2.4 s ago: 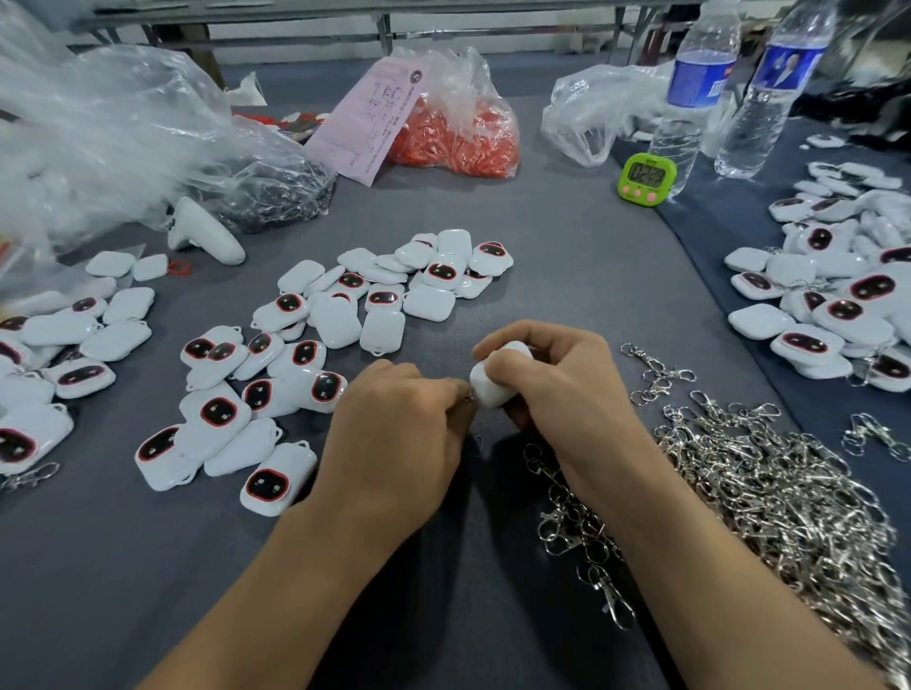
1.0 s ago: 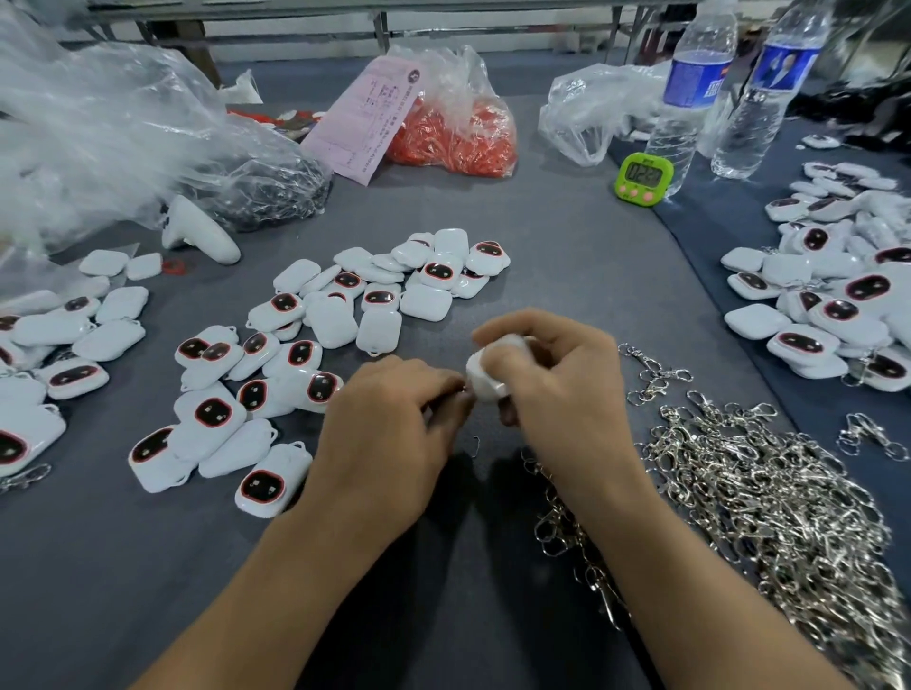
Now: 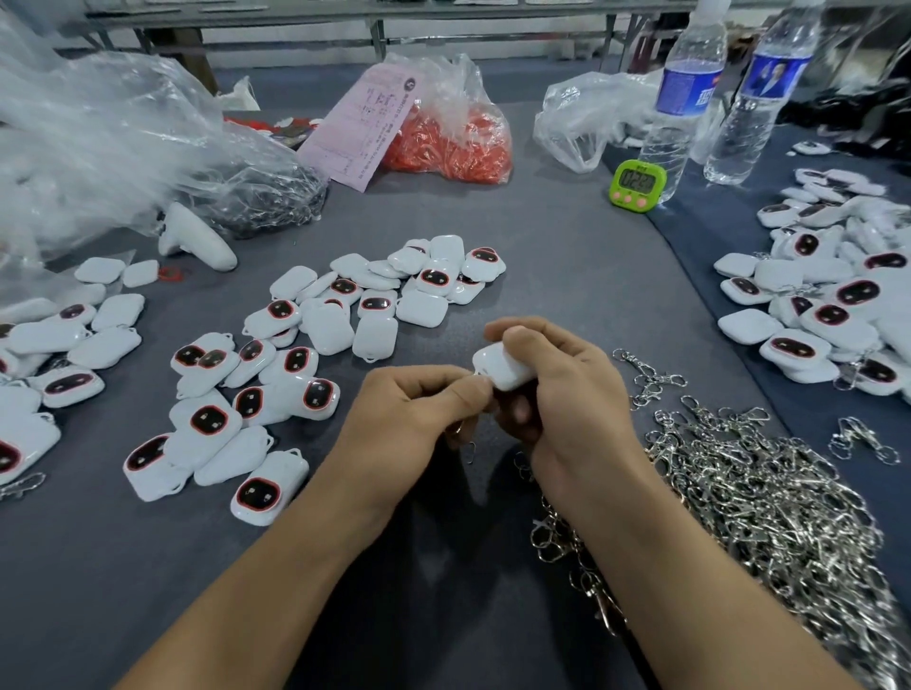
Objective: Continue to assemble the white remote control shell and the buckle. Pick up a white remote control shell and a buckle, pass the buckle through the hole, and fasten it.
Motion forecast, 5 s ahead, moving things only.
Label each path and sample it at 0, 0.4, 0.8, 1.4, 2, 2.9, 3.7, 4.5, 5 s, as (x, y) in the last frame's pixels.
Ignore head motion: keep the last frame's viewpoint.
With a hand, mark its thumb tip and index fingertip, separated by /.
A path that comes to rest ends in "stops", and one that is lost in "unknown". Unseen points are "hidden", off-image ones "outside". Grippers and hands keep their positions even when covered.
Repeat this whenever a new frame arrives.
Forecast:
white remote control shell: (504, 364) (490, 381) (492, 383) (512, 406) (490, 391) hidden hidden hidden hidden
white remote control shell: (421, 309) (421, 309) (421, 309) (421, 309) (421, 309) (421, 309) (427, 327) (488, 362) (508, 361)
metal swivel buckle: hidden hidden hidden hidden hidden (538, 466) (427, 382) (442, 390) (453, 379)
left hand: (491, 380)/(498, 407) (471, 416)/(465, 430) (473, 416)/(461, 444) (455, 399)/(470, 396) (452, 409)/(451, 427) (537, 449)/(536, 439) (423, 380)/(429, 370) (439, 391)/(449, 353) (448, 382)/(454, 361)
right hand: (501, 343)/(485, 338) (488, 355)/(468, 354) (480, 370)/(470, 377) (497, 392)/(523, 418) (473, 376)/(477, 377) (530, 370)/(522, 320) (432, 349)/(420, 324) (449, 403)/(459, 393) (458, 392)/(456, 393)

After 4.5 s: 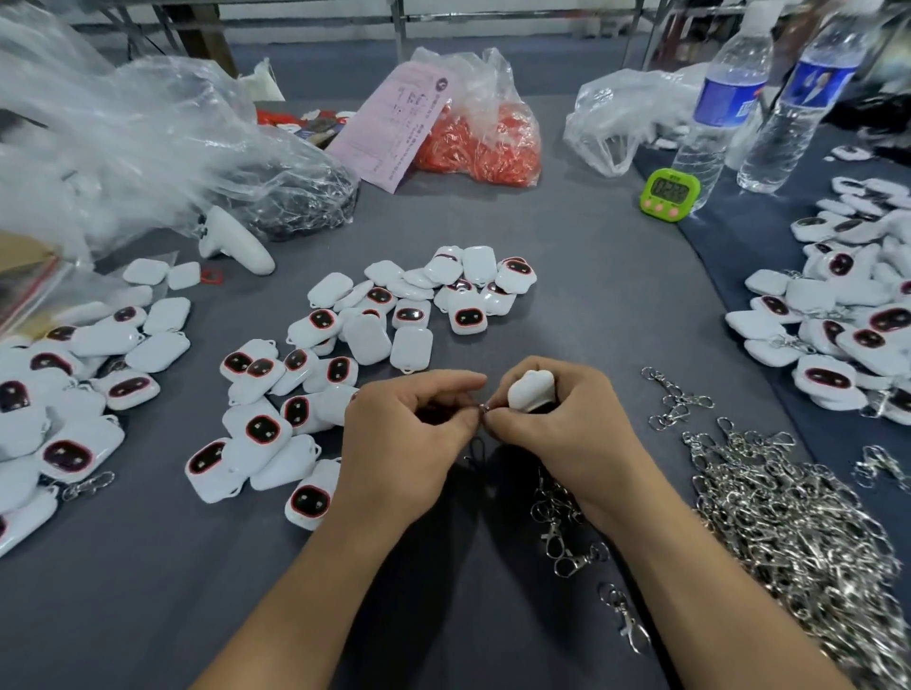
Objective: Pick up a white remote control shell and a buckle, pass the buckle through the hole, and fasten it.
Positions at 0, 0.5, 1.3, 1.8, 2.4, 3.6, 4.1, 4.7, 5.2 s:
white remote control shell: (531, 391) (552, 392) (561, 392) (526, 404) (556, 390) (556, 394) (548, 400) (562, 401) (557, 411)
metal swivel buckle: (481, 410) (491, 399) (489, 404) (472, 400) (490, 388) (487, 392) (490, 395) (487, 394) (490, 409)
left hand: (476, 409)/(489, 375) (487, 402)/(495, 384) (476, 405)/(490, 393) (472, 400)/(491, 385) (486, 393)/(495, 378) (487, 408)/(498, 378) (470, 393)/(494, 381) (473, 389)/(499, 385) (483, 393)/(510, 395)
right hand: (487, 422)/(497, 412) (496, 411)/(494, 412) (494, 405)/(501, 400) (484, 410)/(479, 416) (492, 391)/(493, 395) (489, 406)/(501, 406) (512, 397)/(505, 409) (495, 402)/(493, 397) (494, 415)/(507, 420)

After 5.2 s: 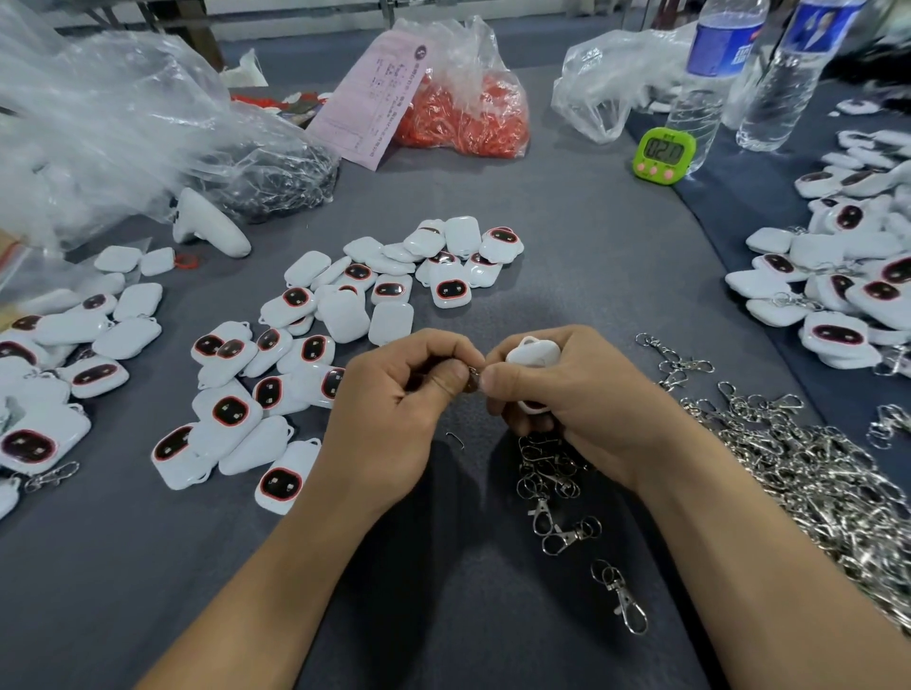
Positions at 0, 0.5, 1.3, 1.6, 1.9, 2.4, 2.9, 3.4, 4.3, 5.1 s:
white remote control shell: (532, 370) (534, 367) (522, 354) (528, 353) (538, 349) (531, 361) (527, 371) (520, 351) (488, 373) (507, 367)
metal swivel buckle: (468, 378) (475, 360) (463, 378) (463, 378) (474, 383) (477, 400) (468, 400) (441, 400) (462, 395) (471, 382)
left hand: (462, 363)/(489, 361) (459, 359)/(480, 342) (454, 360)/(462, 346) (455, 364)/(463, 352) (469, 393)/(477, 376) (471, 410)/(482, 398) (456, 409)/(475, 415) (444, 400)/(435, 395) (460, 402)/(459, 400) (470, 388)/(475, 371)
right hand: (475, 385)/(486, 389) (484, 347)/(496, 363) (470, 374)/(471, 378) (472, 372)/(474, 374) (482, 378)/(480, 379) (485, 393)/(483, 402) (476, 388)/(471, 396) (496, 371)/(499, 340) (474, 367)/(474, 360) (503, 363)/(487, 357)

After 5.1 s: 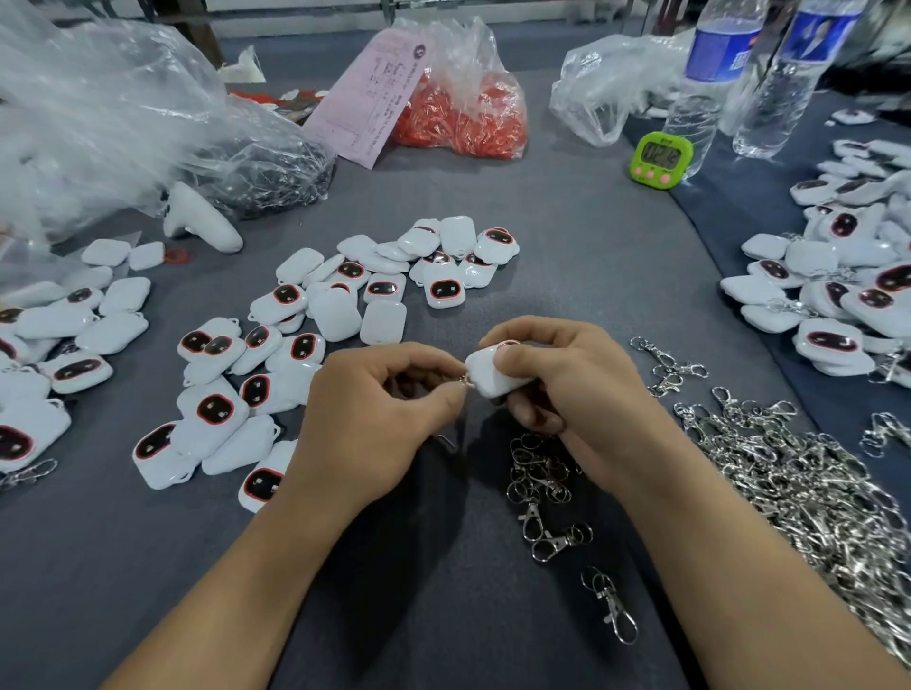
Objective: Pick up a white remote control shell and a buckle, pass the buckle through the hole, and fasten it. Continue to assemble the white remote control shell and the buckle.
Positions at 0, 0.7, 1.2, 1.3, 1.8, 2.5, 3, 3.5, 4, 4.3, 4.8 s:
white remote control shell: (500, 368) (490, 367) (484, 362) (481, 362) (491, 351) (489, 352) (504, 343) (489, 351) (851, 205) hidden hidden
metal swivel buckle: (463, 383) (457, 388) (452, 385) (448, 384) (457, 367) (457, 366) (471, 362) hidden hidden hidden hidden
metal swivel buckle: hidden hidden hidden hidden hidden hidden hidden hidden (520, 444) (531, 442) (448, 369)
left hand: (462, 389)/(467, 372) (472, 390)/(464, 376) (453, 388)/(448, 402) (441, 383)/(432, 398) (461, 365)/(477, 361) (467, 365)/(478, 385) (483, 362)/(496, 371) (457, 404)/(444, 431) (493, 388)/(483, 357) (536, 440)/(536, 408) (426, 352)/(427, 377)
right hand: (496, 364)/(480, 357) (488, 360)/(472, 352) (477, 359)/(466, 348) (473, 359)/(462, 350) (488, 342)/(472, 332) (487, 341)/(471, 330) (500, 334)/(485, 323) (471, 360)/(458, 346) (795, 235)/(725, 202) (526, 338)/(520, 319) (428, 306)/(434, 254)

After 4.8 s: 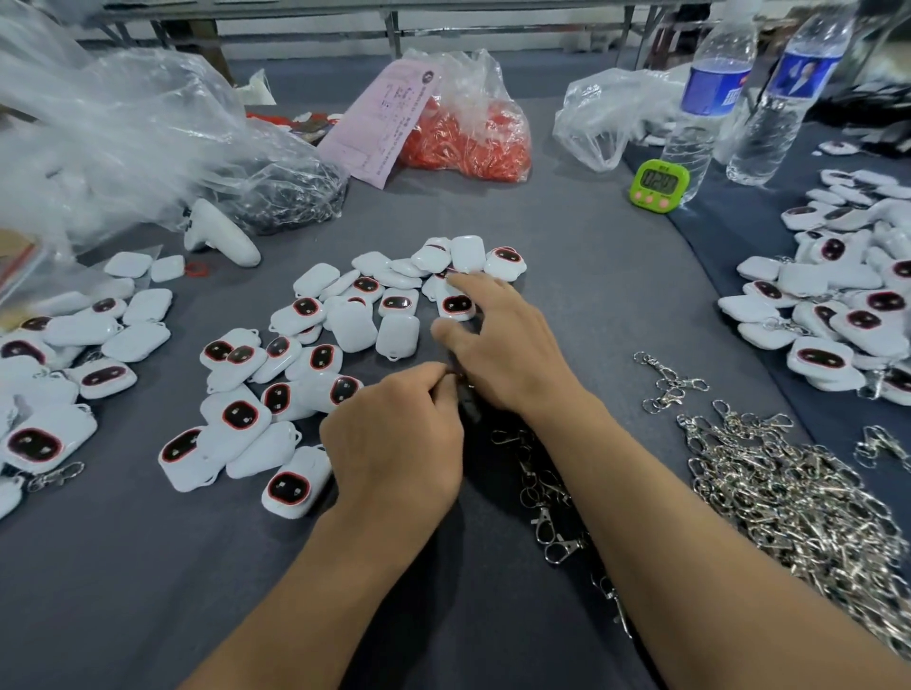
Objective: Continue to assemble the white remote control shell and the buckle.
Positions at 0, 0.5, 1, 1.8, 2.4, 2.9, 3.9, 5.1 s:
white remote control shell: (455, 303) (492, 358) (528, 386) (528, 368) (525, 368) (537, 364) (532, 363) (510, 367)
metal swivel buckle: (461, 380) hidden hidden (487, 388) (480, 387) (489, 386) (489, 405) (474, 403)
left hand: (442, 363)/(441, 387) (437, 371)/(443, 382) (457, 388)/(459, 387) (479, 387)/(484, 372) (475, 383)/(481, 375) (483, 388)/(492, 383) (479, 402)/(491, 392) (470, 423)/(475, 406)
right hand: (442, 319)/(447, 271) (486, 372)/(474, 366) (544, 412)/(488, 380) (489, 388)/(486, 380) (487, 382)/(485, 384) (495, 375)/(494, 378) (484, 386)/(486, 390) (504, 378)/(512, 343)

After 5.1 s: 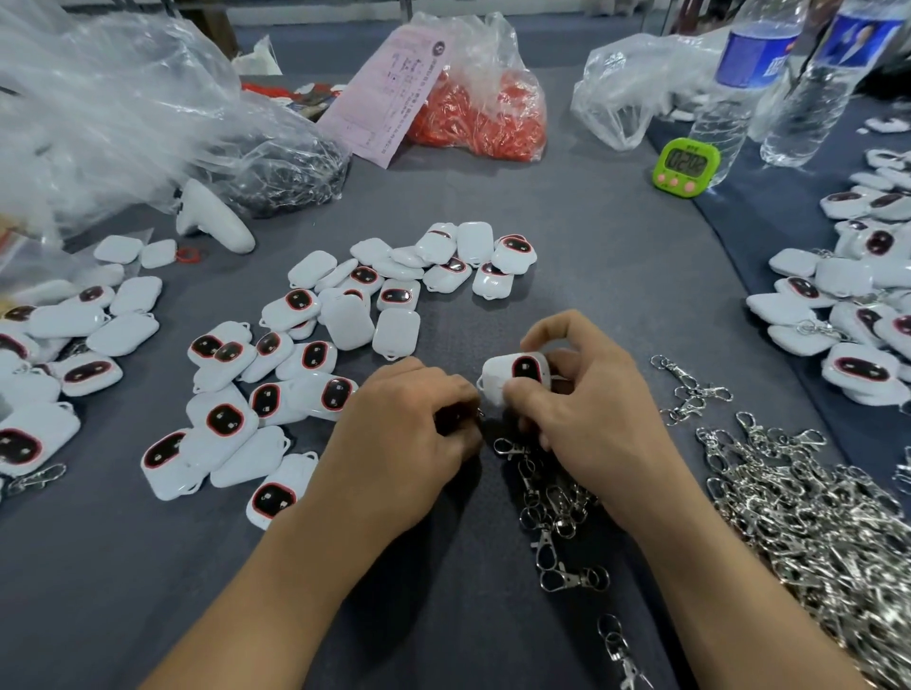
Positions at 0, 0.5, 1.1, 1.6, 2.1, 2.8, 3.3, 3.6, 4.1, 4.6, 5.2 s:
white remote control shell: (514, 378) (521, 366) (511, 390) (511, 394) (518, 380) (502, 364) (498, 364) (490, 380) (500, 378) (513, 363) (516, 354)
metal swivel buckle: (475, 408) (479, 413) (483, 419) (482, 420) (475, 391) (467, 373) (467, 378) (455, 397) (468, 400) (488, 377) (486, 381)
left hand: (470, 431)/(476, 413) (429, 406)/(426, 412) (486, 429)/(493, 410) (481, 424)/(483, 423) (481, 405)/(489, 379) (472, 381)/(472, 369) (477, 383)/(477, 370) (452, 404)/(455, 406) (471, 406)/(471, 417) (490, 375)/(508, 363) (499, 378)/(507, 382)
right hand: (508, 385)/(518, 347) (524, 368)/(518, 342) (511, 379)/(502, 361) (512, 382)/(501, 370) (522, 378)/(519, 356) (504, 360)/(501, 339) (498, 360)/(496, 339) (488, 371)/(490, 353) (494, 367)/(498, 353) (512, 361)/(496, 341) (520, 339)/(502, 320)

